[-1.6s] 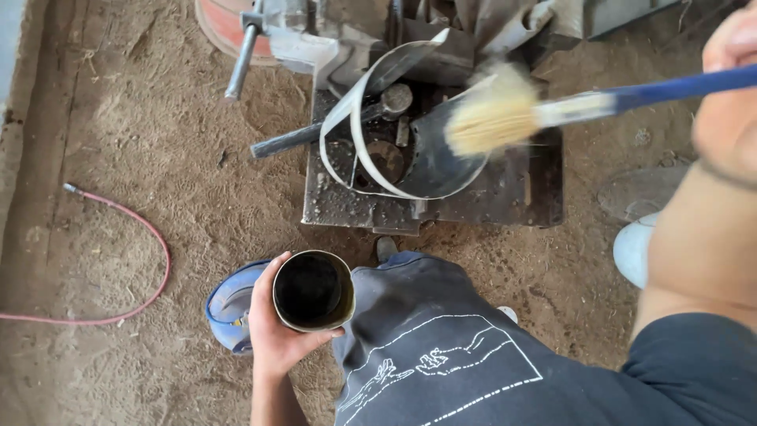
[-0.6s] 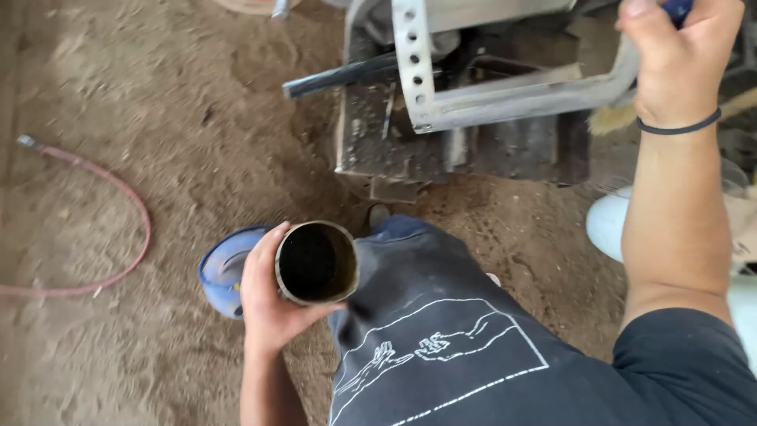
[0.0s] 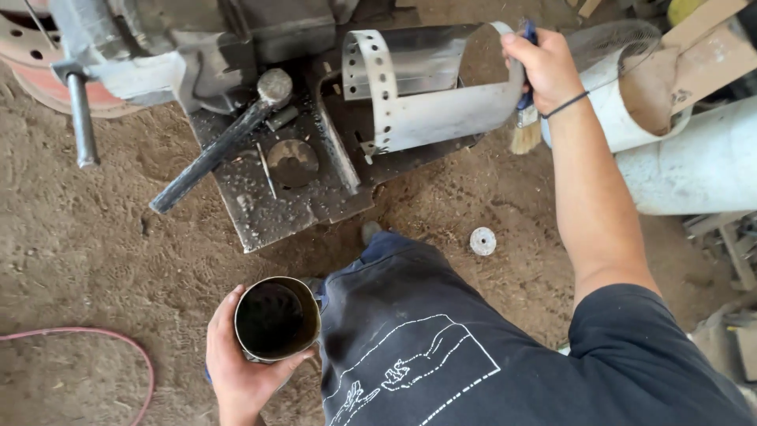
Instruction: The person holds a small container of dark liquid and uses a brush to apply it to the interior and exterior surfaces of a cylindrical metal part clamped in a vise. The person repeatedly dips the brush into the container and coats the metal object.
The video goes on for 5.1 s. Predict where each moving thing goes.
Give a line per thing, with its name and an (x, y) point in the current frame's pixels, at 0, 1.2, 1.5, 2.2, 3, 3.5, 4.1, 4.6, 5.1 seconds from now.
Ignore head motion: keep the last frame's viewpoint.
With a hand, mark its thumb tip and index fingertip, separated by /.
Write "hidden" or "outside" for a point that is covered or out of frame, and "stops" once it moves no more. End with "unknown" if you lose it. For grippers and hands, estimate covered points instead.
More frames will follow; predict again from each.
small metal can: (277, 319) (447, 225) (403, 236) (347, 256) (375, 260) (373, 259) (376, 259) (388, 265) (382, 267)
blue-handled paintbrush: (526, 99) (464, 222) (459, 216) (456, 197) (466, 140) (543, 128) (467, 126) (494, 116) (528, 118)
perforated cylindrical metal part: (432, 89) (452, 74) stops
left hand: (313, 351)/(234, 296) (477, 246)/(421, 207) (425, 263)/(375, 206) (361, 302)/(321, 220) (389, 300)/(350, 225) (388, 300)/(352, 224) (390, 301)/(354, 226) (400, 307)/(367, 230) (397, 306)/(361, 230)
right hand: (505, 38)/(509, 58) (478, 218)/(474, 210) (486, 211)/(491, 208) (489, 200)/(481, 196) (495, 139)/(485, 137) (568, 123)/(566, 128) (503, 114)/(500, 120) (520, 108)/(514, 111) (545, 114)/(538, 117)

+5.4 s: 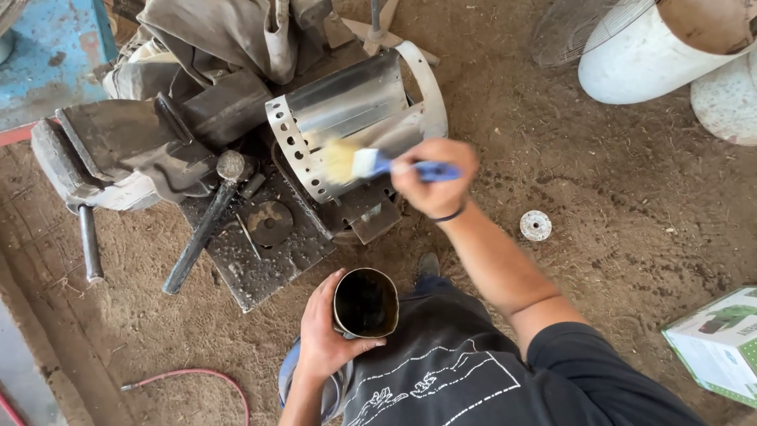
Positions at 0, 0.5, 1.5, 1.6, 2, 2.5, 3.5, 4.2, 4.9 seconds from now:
small metal can: (365, 304) (378, 304) (368, 306) (369, 309) (365, 312) (368, 310) (378, 304) (384, 303) (376, 308)
blue-handled paintbrush: (388, 166) (441, 134) (381, 161) (361, 171) (376, 168) (458, 176) (425, 191) (374, 196) (333, 191)
left hand: (385, 343)/(339, 274) (395, 343)/(354, 271) (389, 344)/(343, 277) (389, 347)/(345, 278) (387, 350)/(341, 282) (387, 348)/(343, 279) (395, 344)/(356, 272) (399, 345)/(363, 270) (394, 349)/(353, 276)
right hand: (406, 160)/(407, 160) (454, 125)/(463, 126) (405, 157)/(408, 165) (382, 167)/(393, 182) (408, 168)/(406, 176) (487, 174)/(482, 174) (438, 208)/(439, 213) (405, 197)/(398, 200) (340, 186)/(346, 187)

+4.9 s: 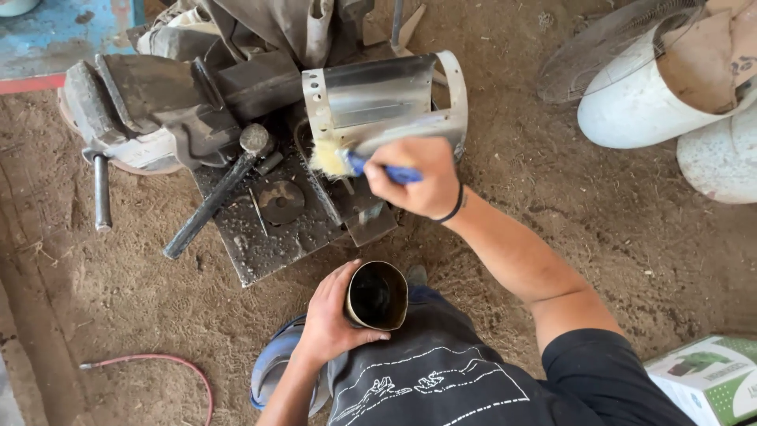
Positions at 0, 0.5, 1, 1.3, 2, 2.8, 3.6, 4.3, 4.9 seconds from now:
small metal can: (377, 296) (372, 297) (363, 296) (367, 294) (362, 283) (366, 284) (381, 287) (375, 295) (335, 319)
blue-handled paintbrush: (362, 166) (356, 63) (376, 81) (393, 115) (375, 281) (524, 158) (478, 180) (420, 179) (407, 196)
left hand: (391, 337)/(358, 262) (385, 340)/(352, 264) (381, 337)/(342, 265) (384, 336)/(345, 263) (384, 325)/(337, 255) (381, 325)/(342, 254) (394, 326)/(359, 253) (386, 340)/(356, 260) (338, 366)/(322, 282)
right hand: (371, 161)/(374, 165) (368, 37)/(374, 48) (381, 62)/(389, 70) (413, 101)/(412, 111) (379, 267)/(382, 267) (560, 170)/(555, 166) (504, 184)/(501, 182) (441, 188)/(436, 187) (424, 208)/(420, 207)

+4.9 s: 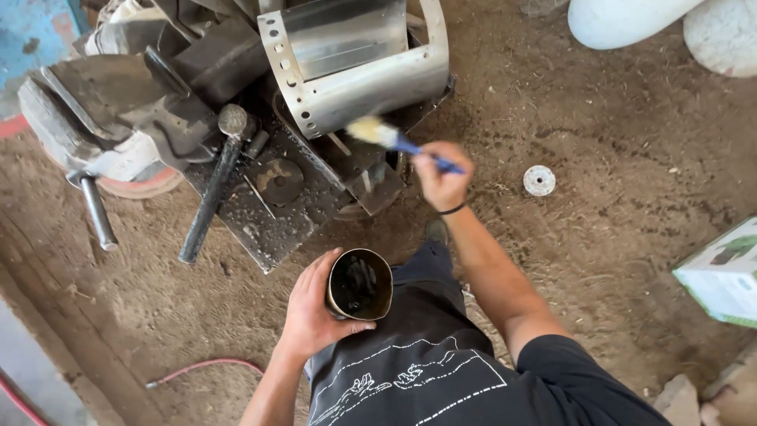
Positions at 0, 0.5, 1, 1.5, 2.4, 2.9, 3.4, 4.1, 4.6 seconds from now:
small metal can: (360, 285) (353, 297) (348, 304) (353, 300) (336, 294) (334, 281) (416, 232) (488, 177) (435, 152)
blue-handled paintbrush: (403, 144) (375, 152) (392, 140) (396, 154) (439, 116) (505, 103) (451, 215) outside outside
left hand: (374, 329)/(337, 252) (366, 337)/(333, 261) (364, 345)/(324, 273) (367, 341)/(330, 268) (353, 333)/(310, 262) (351, 320)/(309, 249) (433, 274)/(392, 197) (525, 202)/(445, 167) (475, 167)/(392, 148)
right hand: (424, 152)/(420, 152) (386, 159)/(391, 159) (401, 152)/(405, 150) (416, 158)/(417, 164) (456, 117)/(454, 128) (539, 106)/(531, 111) (440, 225)/(452, 215) outside outside

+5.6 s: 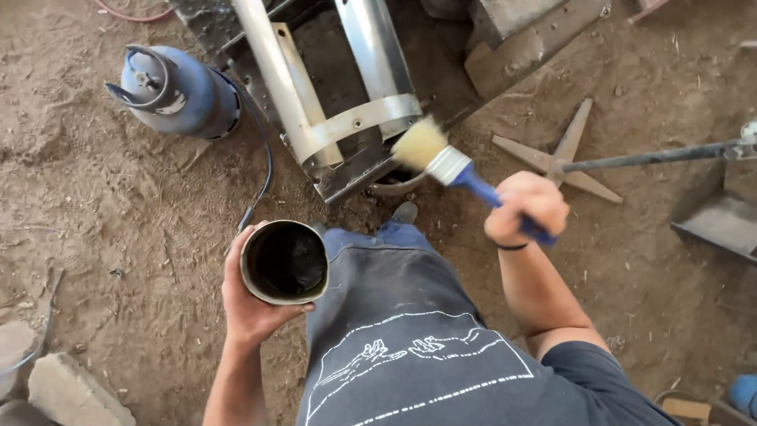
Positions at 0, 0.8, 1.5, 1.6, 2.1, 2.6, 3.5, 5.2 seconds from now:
small metal can: (285, 263) (237, 294) (222, 287) (224, 285) (230, 288) (232, 297) (228, 306) (222, 314)
blue-handled paintbrush: (473, 183) (388, 149) (415, 141) (403, 140) (392, 154) (405, 144) (413, 138) (559, 111)
perforated cylindrical metal part: (331, 65) (331, 65) (331, 65) (331, 65) (331, 65) (331, 65) (331, 65) (346, 78)
left hand: (308, 307)/(245, 229) (256, 338)/(206, 262) (246, 327)/(188, 260) (247, 324)/(189, 257) (252, 326)/(197, 259) (255, 333)/(200, 270) (251, 341)/(197, 281) (243, 348)/(190, 288)
right hand: (500, 190)/(501, 205) (387, 150)/(407, 163) (409, 136)/(429, 152) (400, 139)/(418, 151) (383, 159)/(403, 170) (398, 147)/(416, 150) (402, 144)/(422, 144) (438, 108)/(433, 62)

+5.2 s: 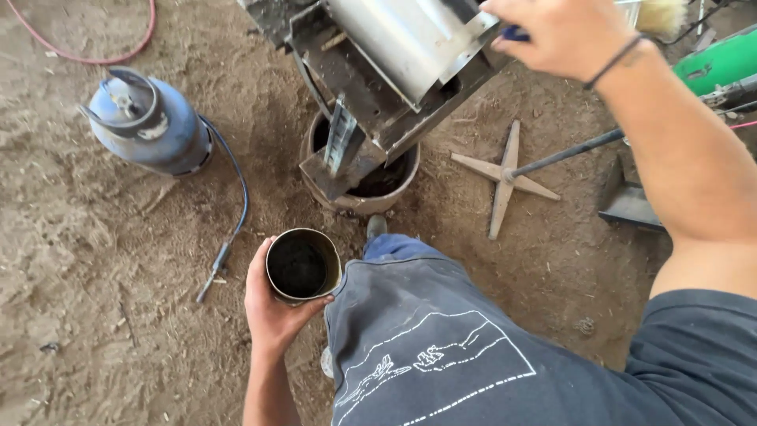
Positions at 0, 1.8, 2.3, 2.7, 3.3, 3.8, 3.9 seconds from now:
small metal can: (303, 265) (244, 269) (214, 291) (255, 275) (344, 206) (328, 156) (316, 143)
blue-handled paintbrush: (597, 20) outside (401, 33) (397, 78) (386, 196) (360, 152) (346, 140)
perforated cylindrical metal part: (408, 35) (382, 15) (401, 23) (421, 31) stops
left hand: (328, 298)/(267, 243) (272, 299)/(200, 251) (247, 313)/(168, 283) (286, 303)/(211, 254) (365, 239)/(322, 176) (340, 196)/(307, 123) (323, 182)/(297, 104)
right hand: (499, 40)/(490, 8) outside unknown

